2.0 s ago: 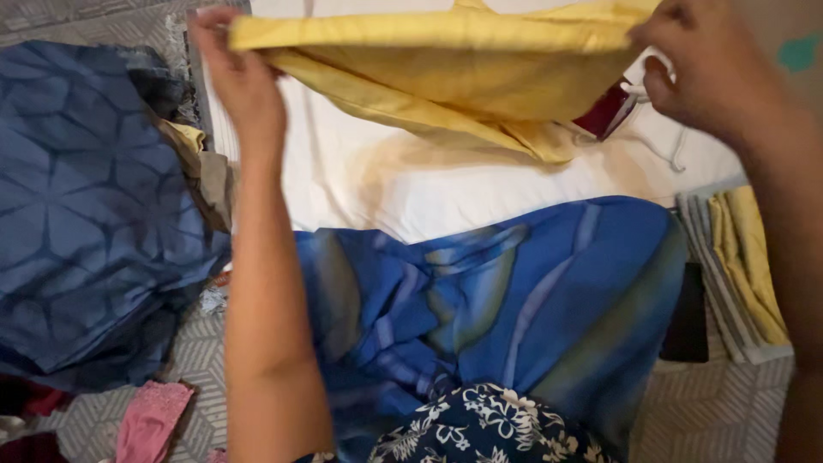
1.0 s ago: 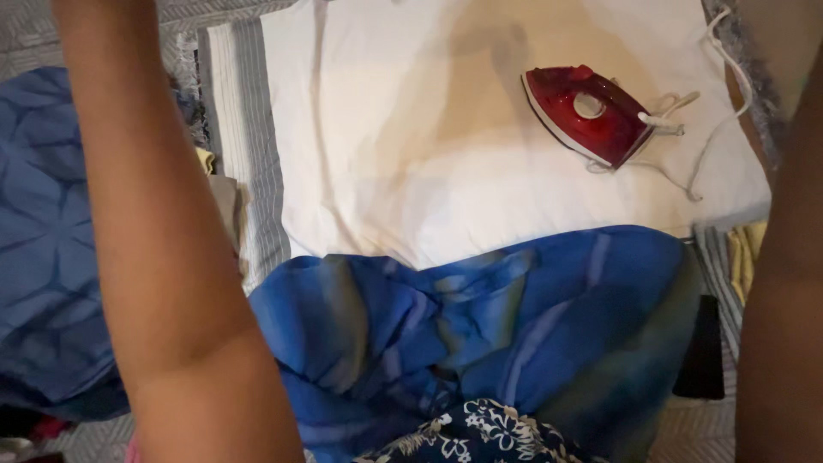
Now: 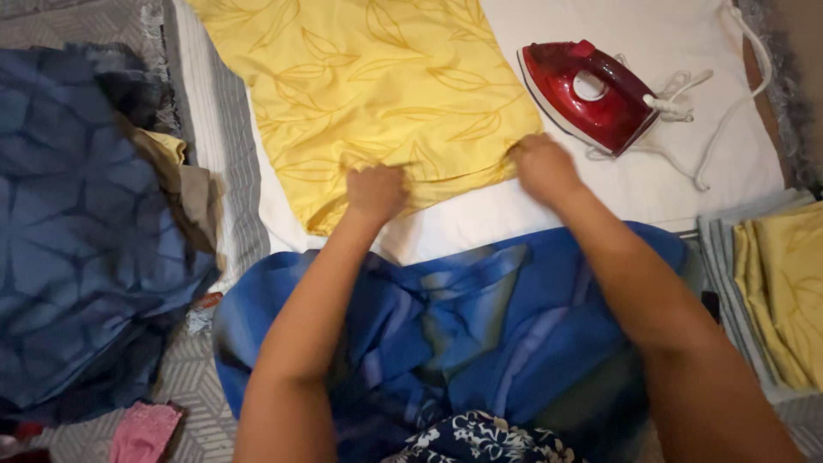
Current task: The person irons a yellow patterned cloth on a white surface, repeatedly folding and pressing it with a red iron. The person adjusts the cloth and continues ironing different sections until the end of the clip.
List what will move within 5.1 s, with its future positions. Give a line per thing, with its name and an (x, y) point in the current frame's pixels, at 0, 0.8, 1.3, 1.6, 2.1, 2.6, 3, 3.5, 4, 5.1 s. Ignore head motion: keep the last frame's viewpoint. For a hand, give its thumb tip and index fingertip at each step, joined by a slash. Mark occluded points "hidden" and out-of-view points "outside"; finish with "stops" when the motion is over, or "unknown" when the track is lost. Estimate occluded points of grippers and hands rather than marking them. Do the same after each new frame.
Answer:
left hand: (398, 185)/(393, 168) (432, 138)/(412, 106) (411, 126)/(401, 114) (393, 217)/(409, 188) (401, 216)/(421, 185) (414, 230)/(405, 212) (467, 129)/(454, 113) (493, 105)/(485, 88) (484, 97)/(477, 75) (502, 189)/(505, 157)
right hand: (523, 162)/(514, 156) (477, 131)/(457, 116) (486, 91)/(487, 82) (515, 152)/(505, 118) (525, 145)/(506, 131) (513, 162)/(508, 147) (508, 160)/(506, 124) (507, 182)/(521, 163) (532, 171)/(522, 168) (530, 150)/(534, 146)

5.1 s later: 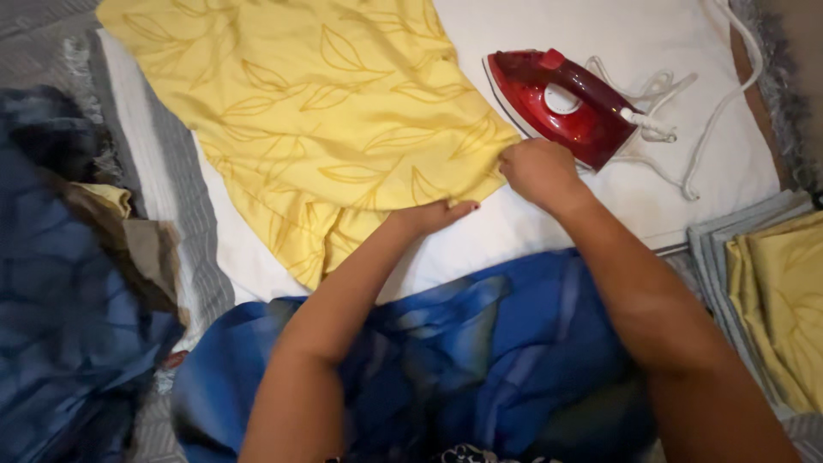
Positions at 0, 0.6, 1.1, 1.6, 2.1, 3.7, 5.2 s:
yellow leaf-patterned cloth: (315, 113) (316, 115) (312, 121) (309, 114) (307, 113) (283, 75) (319, 114)
red iron with white cord: (562, 105) (582, 133) (502, 200) (491, 213) (600, 151) (600, 151) (588, 120)
left hand: (478, 207)/(479, 169) (413, 153)/(426, 136) (435, 132)/(444, 112) (441, 112)/(441, 96) (431, 130)/(420, 98) (297, 178)/(305, 167) (429, 129)/(420, 106)
right hand: (506, 160)/(511, 154) (573, 132)/(607, 95) (485, 207)/(512, 177) (479, 226)/(495, 196) (522, 159)/(511, 141) (492, 28)/(483, 29) (558, 119)/(599, 100)

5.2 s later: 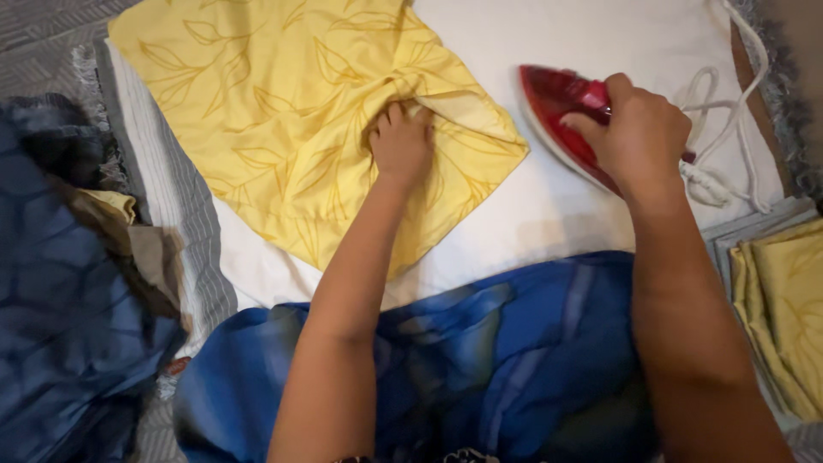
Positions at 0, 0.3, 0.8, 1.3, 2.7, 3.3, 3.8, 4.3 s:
yellow leaf-patterned cloth: (321, 116) (320, 119) (314, 119) (306, 117) (334, 122) (333, 130) (334, 138) (338, 136)
red iron with white cord: (594, 129) (494, 209) (514, 172) (474, 154) (546, 189) (539, 203) (512, 172) (458, 198)
left hand: (432, 133)/(423, 110) (425, 112)/(406, 98) (423, 101)/(418, 97) (374, 159)/(364, 159) (414, 263)/(414, 258) (392, 153)/(382, 143) (425, 266)/(431, 255) (411, 289)/(380, 254)
right hand: (564, 126)/(606, 109) (479, 220)/(494, 182) (499, 179)/(520, 148) (459, 158)/(472, 125) (540, 211)/(543, 176) (535, 228)/(533, 197) (507, 183)/(516, 144) (449, 219)/(444, 186)

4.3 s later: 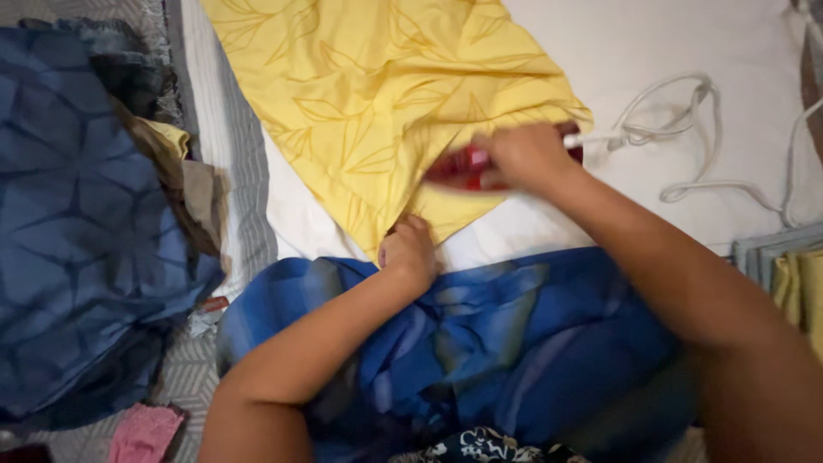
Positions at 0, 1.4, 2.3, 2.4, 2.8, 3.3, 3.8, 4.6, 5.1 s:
yellow leaf-patterned cloth: (386, 96) (410, 93) (403, 105) (406, 104) (399, 101) (378, 92) (378, 77) (388, 79) (388, 82)
red iron with white cord: (499, 165) (500, 194) (512, 187) (520, 194) (437, 185) (481, 190) (532, 170) (642, 158) (705, 156)
left hand: (436, 256)/(410, 219) (366, 146)/(360, 133) (422, 233)/(419, 238) (422, 228)/(417, 236) (416, 228)/(413, 234) (449, 215)/(446, 196) (458, 227)/(406, 143) (452, 234)/(436, 175) (424, 230)/(425, 214)
right hand: (486, 186)/(486, 153) (499, 216)/(501, 186) (514, 186)/(527, 151) (525, 200)/(532, 168) (427, 187)/(433, 153) (479, 195)/(491, 163) (520, 180)/(530, 143) (619, 160)/(648, 130) (513, 208)/(511, 167)

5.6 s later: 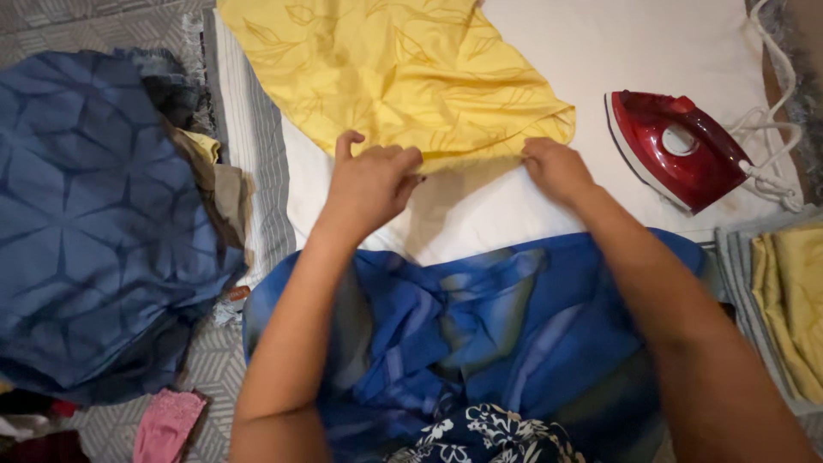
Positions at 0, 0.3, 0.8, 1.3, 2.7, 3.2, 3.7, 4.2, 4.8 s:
yellow leaf-patterned cloth: (392, 75) (405, 84) (419, 43) (443, 27) (455, 86) (457, 93) (449, 90) (436, 95) (447, 96)
red iron with white cord: (675, 148) (675, 148) (675, 148) (675, 148) (678, 137) (549, 191) (546, 147) (504, 140) (472, 178)
left hand: (417, 184)/(410, 173) (367, 194)/(356, 181) (274, 44)/(258, 43) (324, 137)/(328, 128) (454, 186)/(461, 177) (445, 161)/(440, 142) (436, 145)/(428, 145) (417, 166)/(415, 165) (421, 218)/(402, 188)
right hand: (527, 162)/(522, 152) (604, 170)/(604, 171) (619, 64)/(606, 51) unknown

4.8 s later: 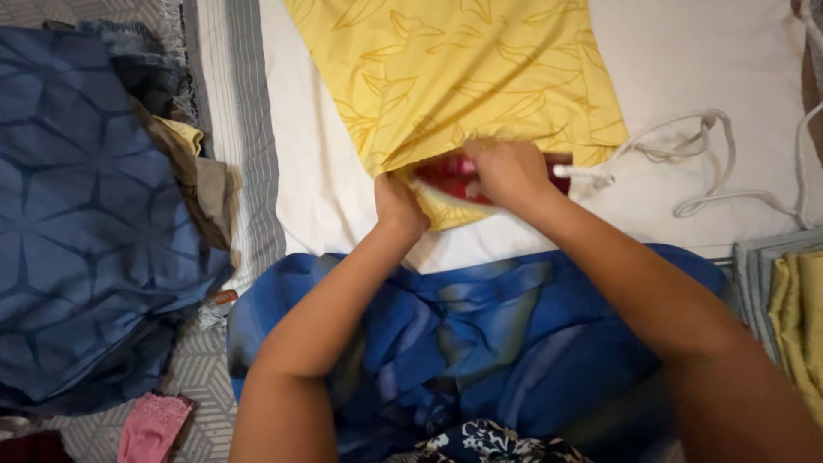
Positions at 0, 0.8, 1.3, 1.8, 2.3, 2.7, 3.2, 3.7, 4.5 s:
yellow leaf-patterned cloth: (457, 77) (456, 85) (461, 89) (458, 90) (466, 89) (451, 87) (447, 93) (451, 84) (463, 74)
red iron with white cord: (489, 179) (437, 168) (504, 180) (486, 208) (455, 206) (437, 173) (494, 219) (715, 149) (725, 72)
left hand: (423, 210)/(404, 177) (384, 227)/(374, 223) (408, 228)/(411, 231) (403, 198)/(408, 182) (377, 180)/(386, 159) (375, 188)/(379, 151) (404, 199)/(417, 163) (422, 209)/(431, 189) (462, 206)/(470, 196)
right hand: (471, 190)/(478, 160) (414, 177)/(417, 147) (485, 191)/(492, 157) (478, 228)/(475, 199) (440, 211)/(447, 183) (411, 174)/(417, 147) (476, 231)/(481, 201) (687, 148)/(730, 114) (718, 89)/(759, 79)

